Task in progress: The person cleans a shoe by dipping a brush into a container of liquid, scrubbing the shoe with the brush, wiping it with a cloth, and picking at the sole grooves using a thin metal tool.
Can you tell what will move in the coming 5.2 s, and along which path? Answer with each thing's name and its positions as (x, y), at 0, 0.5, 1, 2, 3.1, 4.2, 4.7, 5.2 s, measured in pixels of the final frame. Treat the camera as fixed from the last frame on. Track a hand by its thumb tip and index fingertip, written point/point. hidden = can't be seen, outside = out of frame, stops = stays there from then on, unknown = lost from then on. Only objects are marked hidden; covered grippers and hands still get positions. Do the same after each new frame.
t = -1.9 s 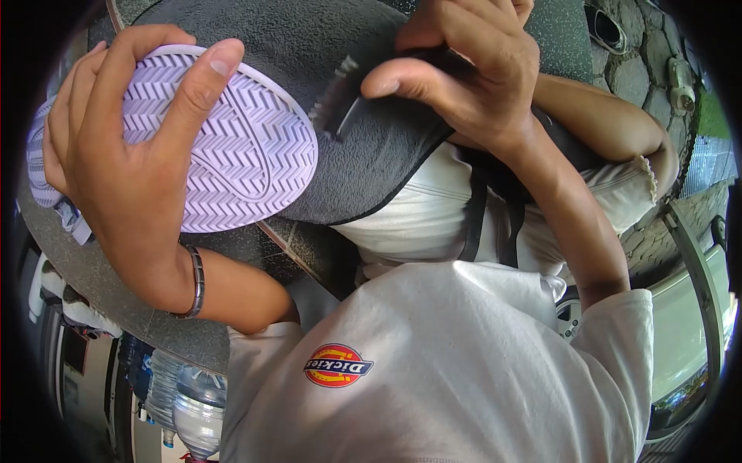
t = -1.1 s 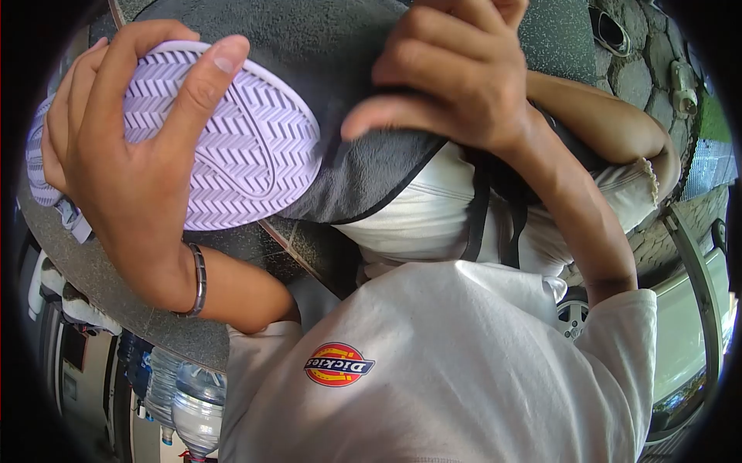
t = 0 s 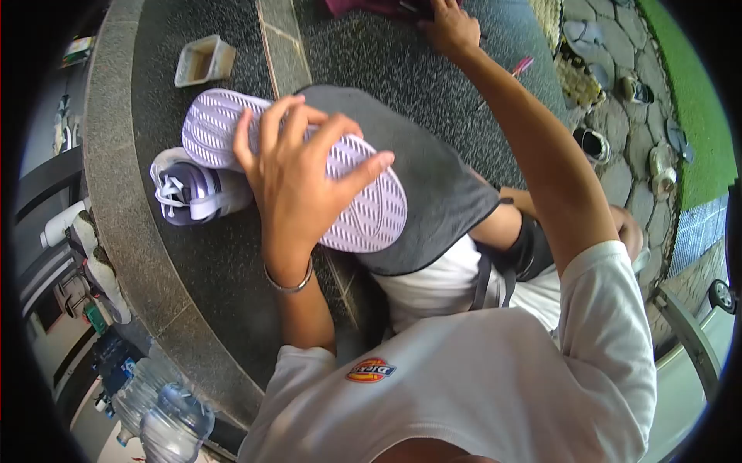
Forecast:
lavender sneaker with herringbone sole: (296, 168) (307, 170) (314, 174) (315, 175) (334, 179) (345, 187) stops
black scrub brush: (417, 9) (412, 76) (397, 215) (387, 241) (410, 263) (402, 280) (415, 278) (427, 245)
maroon cloth: (377, 7) (549, 150) (447, 182) (445, 189) (464, 209) (463, 222) stops
left hand: (384, 160)/(348, 140) (386, 154)/(355, 137) (362, 126)/(355, 120) (358, 127)/(357, 122) (368, 126)/(365, 118) (356, 122)/(360, 110) stops
right hand: (421, 12)/(436, 6) (576, 74)/(548, 43) (394, 215)/(387, 187) (399, 232)/(387, 203) (412, 240)/(422, 227) (419, 269)/(416, 255) (419, 264)/(424, 256) (422, 245)/(419, 227)

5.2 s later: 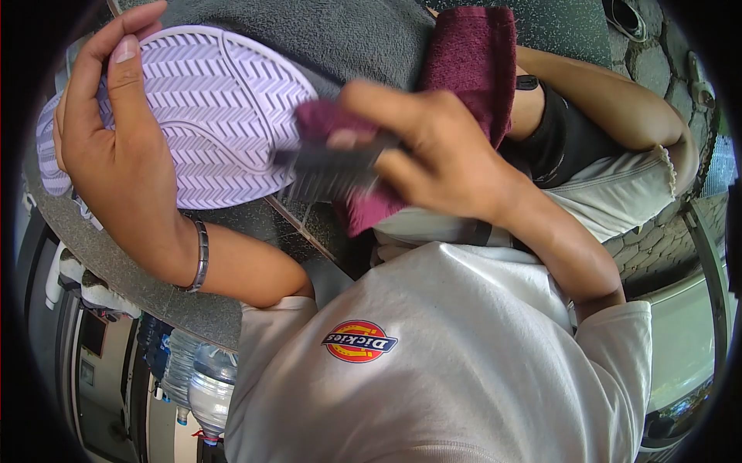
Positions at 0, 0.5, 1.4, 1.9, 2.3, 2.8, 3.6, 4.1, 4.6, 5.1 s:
lavender sneaker with herringbone sole: (185, 118) (182, 119) (175, 119) (176, 110) (175, 112) (169, 113) (54, 199) (95, 175) (116, 160) (108, 176)
black scrub brush: (365, 156) (361, 204) (377, 206) (314, 235) (357, 281) (311, 186) (658, 33) (361, 29) (350, 101) (334, 94)
maroon cloth: (446, 98) (451, 103) (458, 102) (454, 111) (449, 121) (465, 101) (515, 42) outside stops
right hand: (356, 157)/(342, 127) (363, 191)/(347, 161) (356, 184)/(354, 158) (345, 192)/(328, 174) (357, 235)/(336, 217) (321, 155)/(314, 134) (567, 9)/outside (294, 70)/(312, 66) (282, 169)/(294, 140) (279, 168)/(288, 131)

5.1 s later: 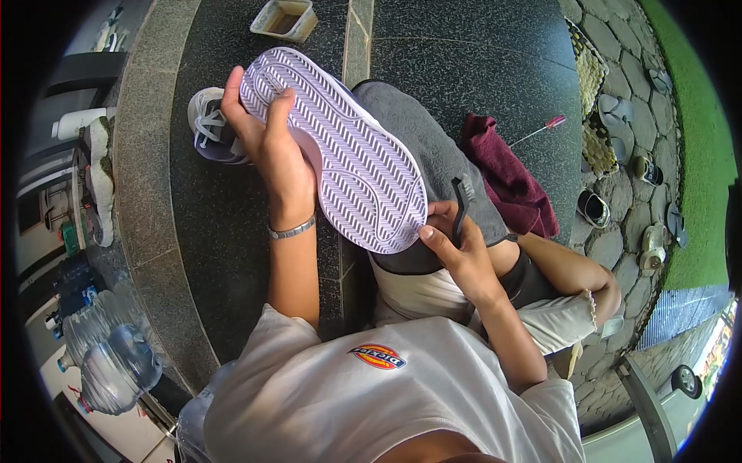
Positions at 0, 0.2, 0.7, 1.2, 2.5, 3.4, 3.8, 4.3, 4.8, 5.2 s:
lavender sneaker with herringbone sole: (337, 148) (361, 137) (366, 135) (365, 139) (369, 149) stops
black scrub brush: (459, 214) (485, 194) (540, 125) (551, 212) (482, 251) (483, 262) (519, 235) (518, 221) (520, 202) (545, 170)
thin metal tool with pink handle: (538, 131) (538, 131) (538, 131) (489, 160) (421, 187) (424, 194) (447, 185) (459, 158) (472, 160) (516, 153)
left hand: (287, 88)/(247, 67) (330, 88)/(297, 53) (340, 87)/(336, 61) (343, 83)/(339, 61) (344, 83)/(346, 61) (345, 83)/(349, 63) (347, 94)/(353, 72) (351, 95)/(358, 73) (345, 88)/(347, 70) (347, 92)/(349, 72)
right hand: (422, 228)/(422, 216) (457, 204)/(452, 201) (550, 136)/(539, 122) (512, 183)/(505, 172) (458, 207)/(446, 187) (456, 211)/(452, 195) (471, 195)/(469, 184) (472, 180)/(473, 168) (475, 183)/(475, 177) (522, 166)/(518, 162)

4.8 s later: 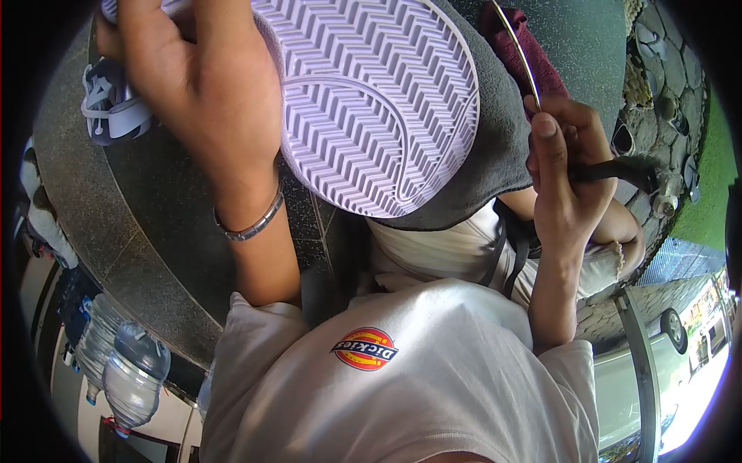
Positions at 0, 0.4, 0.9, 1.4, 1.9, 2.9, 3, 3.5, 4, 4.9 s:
lavender sneaker with herringbone sole: (325, 60) (329, 54) (321, 46) (301, 45) (274, 8) (218, 22) (238, 25) (274, 36) (314, 54) (318, 59)
black scrub brush: (609, 170) (612, 105) (452, 286) (566, 255) (577, 25) hidden hidden hidden (642, 87) (612, 83)
thin metal tool with pink handle: (530, 75) (569, 67) (518, 51) stops
right hand: (537, 118)/(533, 104) (582, 90)/(571, 81) (413, 176)/(390, 139) (543, 113)/(541, 81) (538, 53)/(556, 22) unknown

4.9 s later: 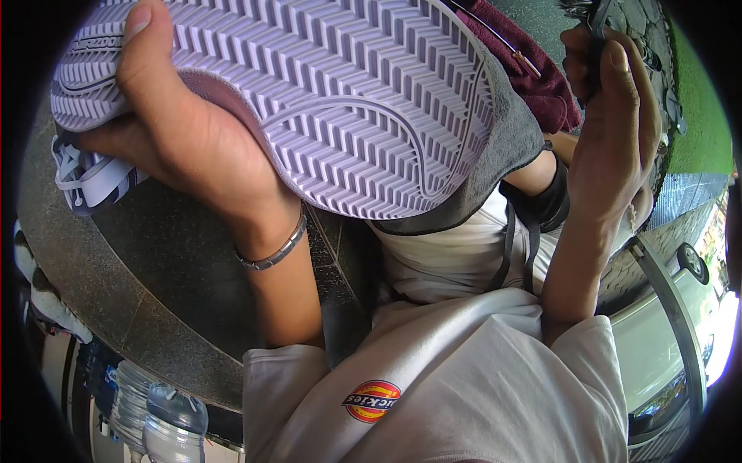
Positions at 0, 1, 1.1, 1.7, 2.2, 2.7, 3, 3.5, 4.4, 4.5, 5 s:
lavender sneaker with herringbone sole: (290, 72) (292, 63) (293, 48) (297, 35) (308, 32) (285, 24) (290, 41) (293, 42) (259, 33) (248, 35) (292, 55)
black scrub brush: (596, 37) (468, 115) (499, 70) (427, 137) (477, 62) outside (537, 12) stops
maroon cloth: (524, 67) (524, 67) (524, 67) (524, 67) (524, 67) (524, 67) (524, 67) (683, 141) (337, 5) (363, 15) (435, 188)
right hand: (623, 70)/(599, 28) (491, 47)/(528, 89) (513, 45)/(542, 84) (467, 23)/(533, 83) (475, 40)/(499, 68) outside (552, 55)/(563, 48) (702, 159)/(689, 132) (387, 27)/(432, 15) (367, 72)/(411, 69) (458, 237)/(480, 202)

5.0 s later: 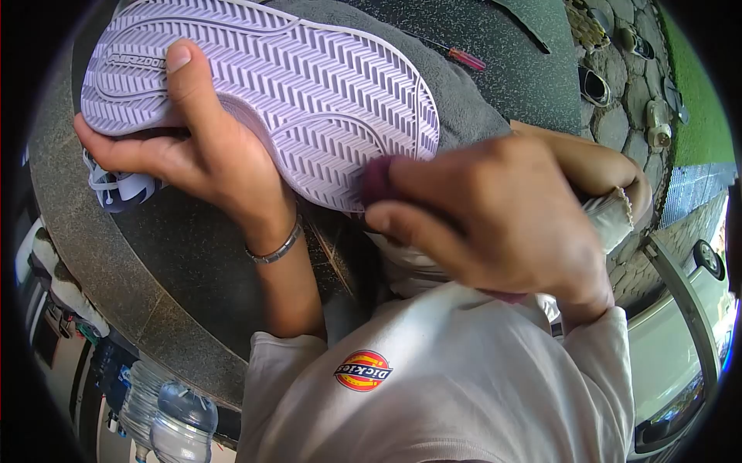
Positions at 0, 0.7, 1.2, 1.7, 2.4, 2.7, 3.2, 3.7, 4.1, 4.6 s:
lavender sneaker with herringbone sole: (267, 90) (269, 80) (235, 99) (243, 92) (173, 124) (167, 136) (177, 141) (195, 132) (219, 118) (261, 103)
maroon cloth: (400, 185) (427, 161) (334, 37) (377, 167) (371, 124) (344, 127) (342, 144) (354, 131) (370, 126) (390, 136)
left hand: (184, 56)/(94, 117) (208, 36)/(94, 96) (134, 93)/(88, 108) (137, 100)/(94, 112) (100, 130)/(69, 132) (105, 137)/(75, 127) (123, 135)/(87, 121) (138, 126)/(100, 114) (146, 130)/(110, 120) (158, 121)/(122, 115)
right hand: (389, 213)/(414, 187) (418, 180)/(442, 180) (259, 84)/(287, 46) (344, 209)/(367, 149) (333, 129)/(308, 89) (339, 114)/(289, 83) (320, 135)/(278, 112) (321, 128)/(276, 113) (347, 121)/(301, 106) (388, 121)/(345, 103)

